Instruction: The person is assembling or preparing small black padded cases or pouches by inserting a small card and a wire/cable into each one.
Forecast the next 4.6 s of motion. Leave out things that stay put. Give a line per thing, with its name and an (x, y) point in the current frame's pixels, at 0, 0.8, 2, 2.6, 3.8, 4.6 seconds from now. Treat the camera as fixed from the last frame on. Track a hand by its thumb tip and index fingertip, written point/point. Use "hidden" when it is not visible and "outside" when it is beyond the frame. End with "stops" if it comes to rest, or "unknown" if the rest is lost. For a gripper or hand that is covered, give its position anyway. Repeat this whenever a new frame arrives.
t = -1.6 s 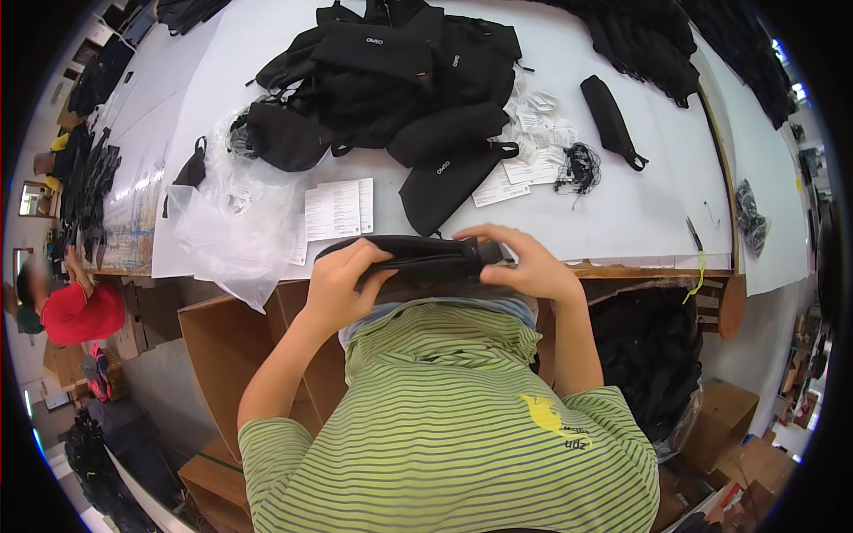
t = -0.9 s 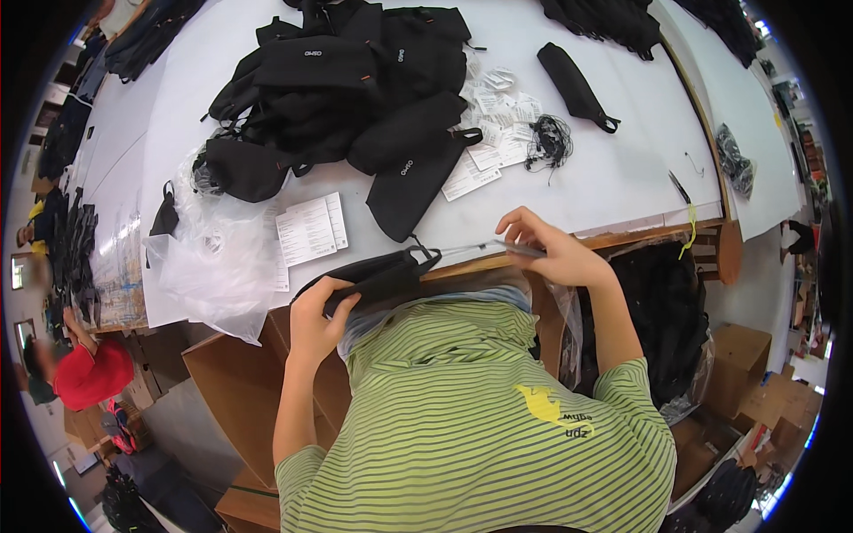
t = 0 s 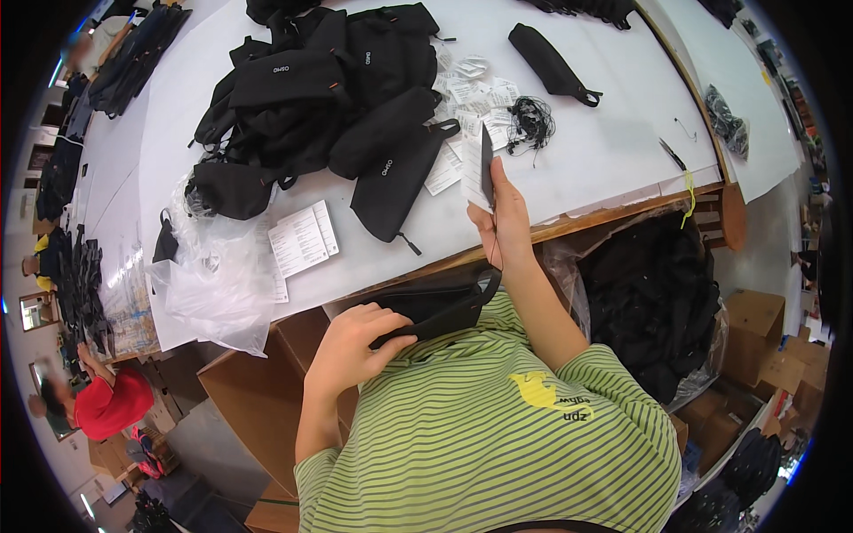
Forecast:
black zippered pouch: (429, 304) (479, 299) (420, 184) (464, 226) (365, 225) (373, 223)
left hand: (408, 343)/(404, 328) (477, 284)/(477, 275) (435, 204)/(428, 176) (476, 244)/(464, 208) (349, 197)/(361, 216) (353, 213)/(388, 206)
right hand: (493, 159)/(476, 171) (502, 312)/(506, 295) (486, 242)/(486, 222) (507, 161)/(501, 140) (405, 292)/(420, 273) (395, 267)/(412, 250)

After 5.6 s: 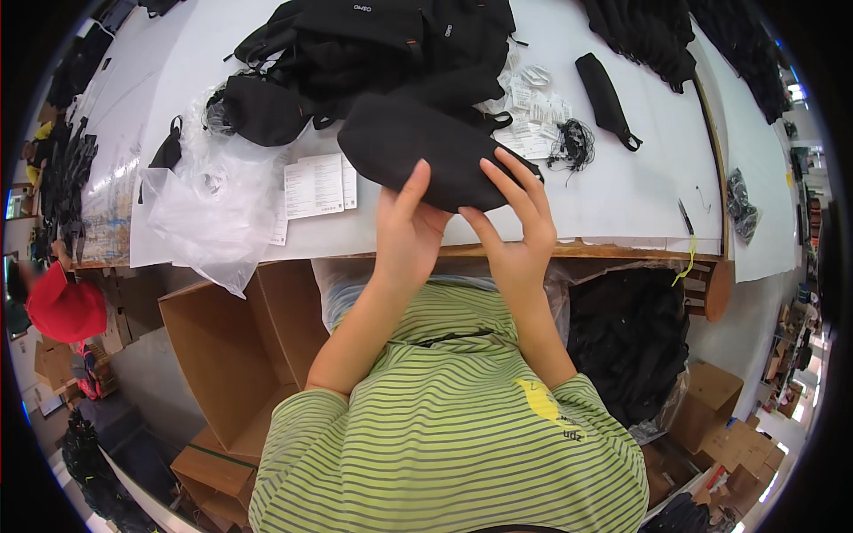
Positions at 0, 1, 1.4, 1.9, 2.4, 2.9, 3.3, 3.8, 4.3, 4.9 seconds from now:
black zippered pouch: (426, 152) (601, 106) (594, 94) stops
black and white tag cards: (315, 187) (315, 187) (315, 187) (323, 196) (288, 231) (408, 226) (421, 237) (430, 270) (444, 257) (442, 220)
thin black tag string: hidden hidden hidden (565, 174) (637, 114) (511, 180) (467, 229) (472, 201) (448, 237) (459, 229)
left hand: (411, 158)/(423, 136) (332, 176)/(318, 155) (316, 201)/(278, 172) (302, 205)/(287, 194) (285, 224)/(269, 204) (424, 222)/(418, 206) (439, 231)/(430, 222) (431, 243)/(436, 242) (441, 241)/(437, 239) (430, 77)/(413, 77)
right hand: (467, 209)/(487, 166) (636, 150)/(636, 143) (626, 113)/(626, 116) (570, 177)/(574, 173) (623, 113)/(629, 113) (506, 179)/(509, 177) (451, 219)/(456, 215) (454, 249)/(458, 237) (452, 243)/(455, 236) (460, 236)/(466, 240)

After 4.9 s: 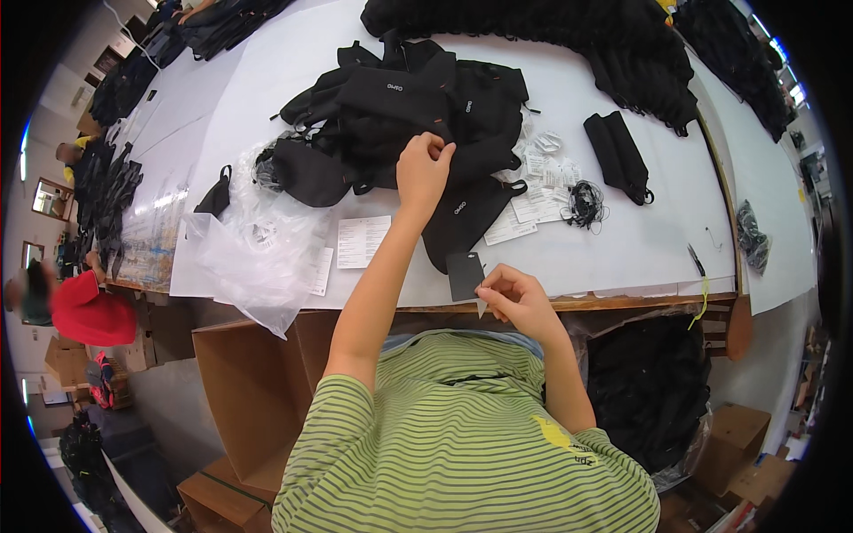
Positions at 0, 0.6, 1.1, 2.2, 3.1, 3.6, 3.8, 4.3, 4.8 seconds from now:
black zippered pouch: (393, 99) (467, 193) (465, 203) (460, 209) (460, 209) (460, 209) (456, 221) (479, 221) (483, 243)
black and white tag cards: (465, 277) (511, 247) (478, 284) (474, 280) (479, 295) (482, 303) (482, 303) (482, 303) (515, 333)
thin black tag string: (480, 285) (482, 265) (478, 266) (475, 284) (462, 294) (467, 296) hidden hidden hidden
left hand: (455, 149)/(441, 148) (469, 263)/(473, 252) (432, 260)/(432, 257) (472, 291)/(465, 290) (463, 304)/(457, 303) (471, 322)/(466, 320) (493, 344)/(488, 338) (468, 256)/(477, 235) (475, 266)/(485, 252)
right hand: (481, 291)/(486, 295) (482, 270)/(482, 264) (503, 268)/(509, 258) (485, 277)/(480, 266) (471, 294)/(469, 288) (461, 268)/(466, 246) (456, 263)/(460, 214) (502, 242)/(504, 233) (512, 252)/(514, 247)

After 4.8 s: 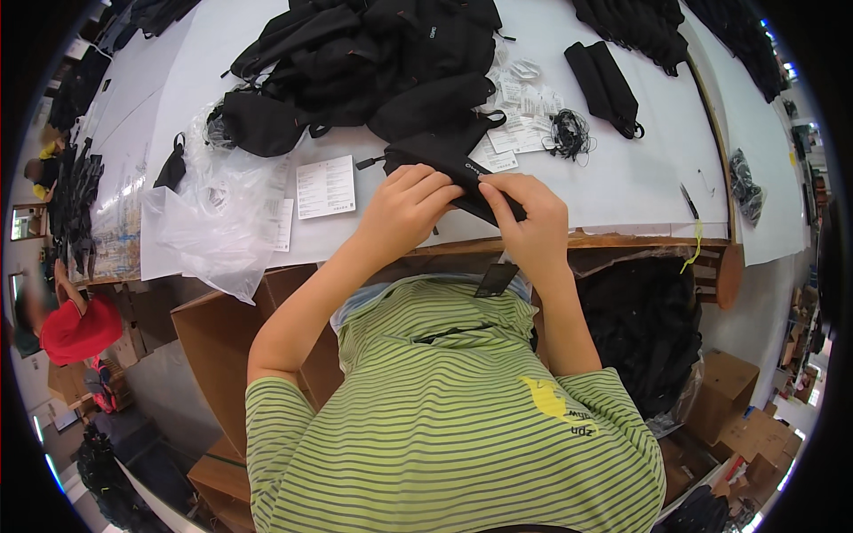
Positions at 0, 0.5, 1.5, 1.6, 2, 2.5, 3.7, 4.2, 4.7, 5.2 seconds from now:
black zippered pouch: (453, 179) (432, 174) (418, 169) (432, 183) (461, 265) (458, 250) (509, 249) (528, 196) (446, 159) (421, 159)
black and white tag cards: (497, 278) (493, 257) (598, 167) (620, 161) (573, 155) (562, 164) hidden hidden hidden hidden
thin black tag string: hidden hidden (527, 150) (551, 156) (535, 209) (549, 215) hidden hidden hidden hidden
left hand: (446, 205)/(457, 188) (421, 197)/(420, 182) (419, 184)/(412, 166) (426, 201)/(420, 182) (454, 301)/(444, 281) (448, 277)/(443, 261) (510, 128)/(513, 110) (512, 169)/(509, 138) (418, 147)/(421, 134) (408, 154)/(408, 137)
right hand: (487, 187)/(490, 182) (495, 183)/(504, 153) (624, 190)/(590, 159) (637, 184)/(609, 161) (579, 155)/(566, 160) (563, 169)/(556, 183) (531, 285)/(545, 274) (550, 236)/(562, 226) (478, 223)/(494, 202) (496, 193)/(488, 192)

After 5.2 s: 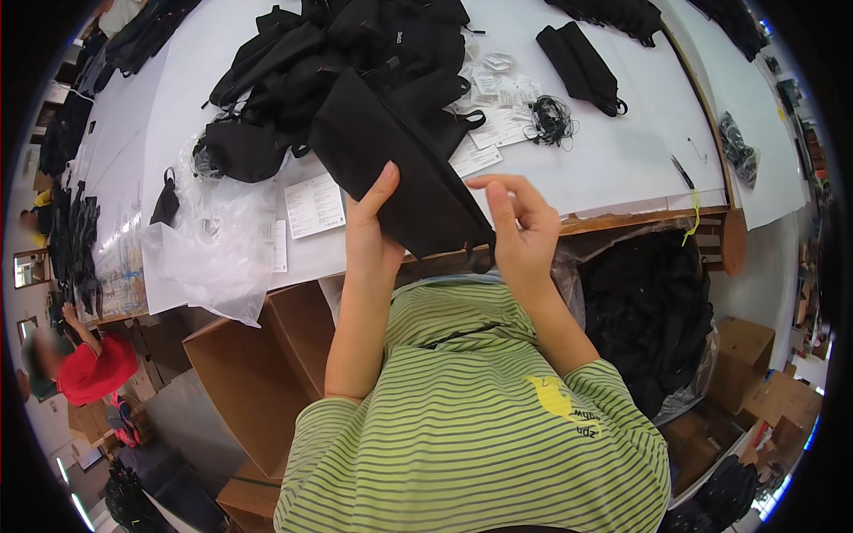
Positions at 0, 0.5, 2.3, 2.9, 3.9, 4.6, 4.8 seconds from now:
black zippered pouch: (400, 167) (457, 215) (376, 177) (415, 177) (602, 62) stops
black and white tag cards: (315, 205) (315, 205) (315, 205) (315, 205) (315, 205) (356, 215) (399, 224)
thin black tag string: hidden hidden hidden hidden hidden (591, 122) (600, 92)
left hand: (386, 163)/(385, 146) (463, 226)/(455, 190) (337, 170)/(359, 150) (377, 193)/(352, 174) (293, 217)/(272, 216) (381, 215)/(340, 192) (430, 236)/(386, 196)
right hand: (477, 191)/(470, 191) (509, 143)/(504, 133) (464, 215)/(482, 180) (480, 185)/(481, 168) (624, 79)/(628, 77) (597, 97)/(601, 101) (600, 90)/(596, 91)

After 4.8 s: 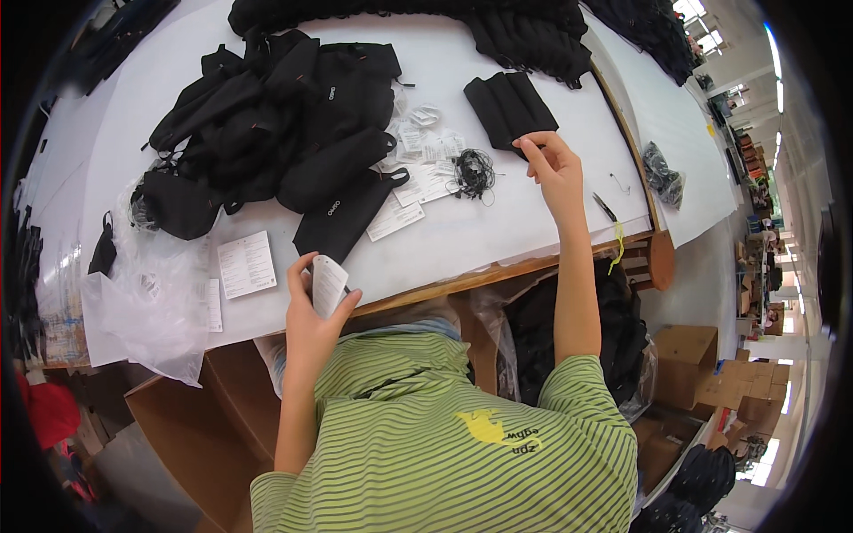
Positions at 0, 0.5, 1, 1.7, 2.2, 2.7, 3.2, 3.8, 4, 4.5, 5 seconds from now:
black zippered pouch: hidden hidden hidden hidden hidden hidden (232, 152) (309, 203) (305, 206) stops
black and white tag cards: (328, 285) (351, 292) (353, 294) (344, 297) (361, 326) (366, 306) (371, 302) (363, 285) (360, 279) (351, 260) (349, 258)
thin black tag string: (522, 144) (465, 239) (454, 242) (385, 282) (374, 292) (354, 272) (375, 272) (337, 264) (336, 269) (355, 286) (360, 285)
left hand: (358, 295)/(314, 256) (368, 298)/(351, 272) (368, 294)/(351, 272) (355, 291)/(343, 283) (358, 290)/(364, 297) (349, 271)/(347, 276) (294, 133)/(283, 128) (327, 274)/(327, 263) (318, 276)/(315, 274) (344, 294)/(344, 289) (348, 295)/(348, 295)
right hand: (523, 142)/(518, 143) (481, 228)/(484, 216) (447, 258)/(452, 253) (369, 281)/(374, 275) (374, 298)/(378, 289) (366, 280)/(367, 283) (377, 283)/(372, 285) (344, 272)/(344, 265) (348, 275)/(351, 266) (377, 258)/(382, 255) (365, 275)/(368, 278)

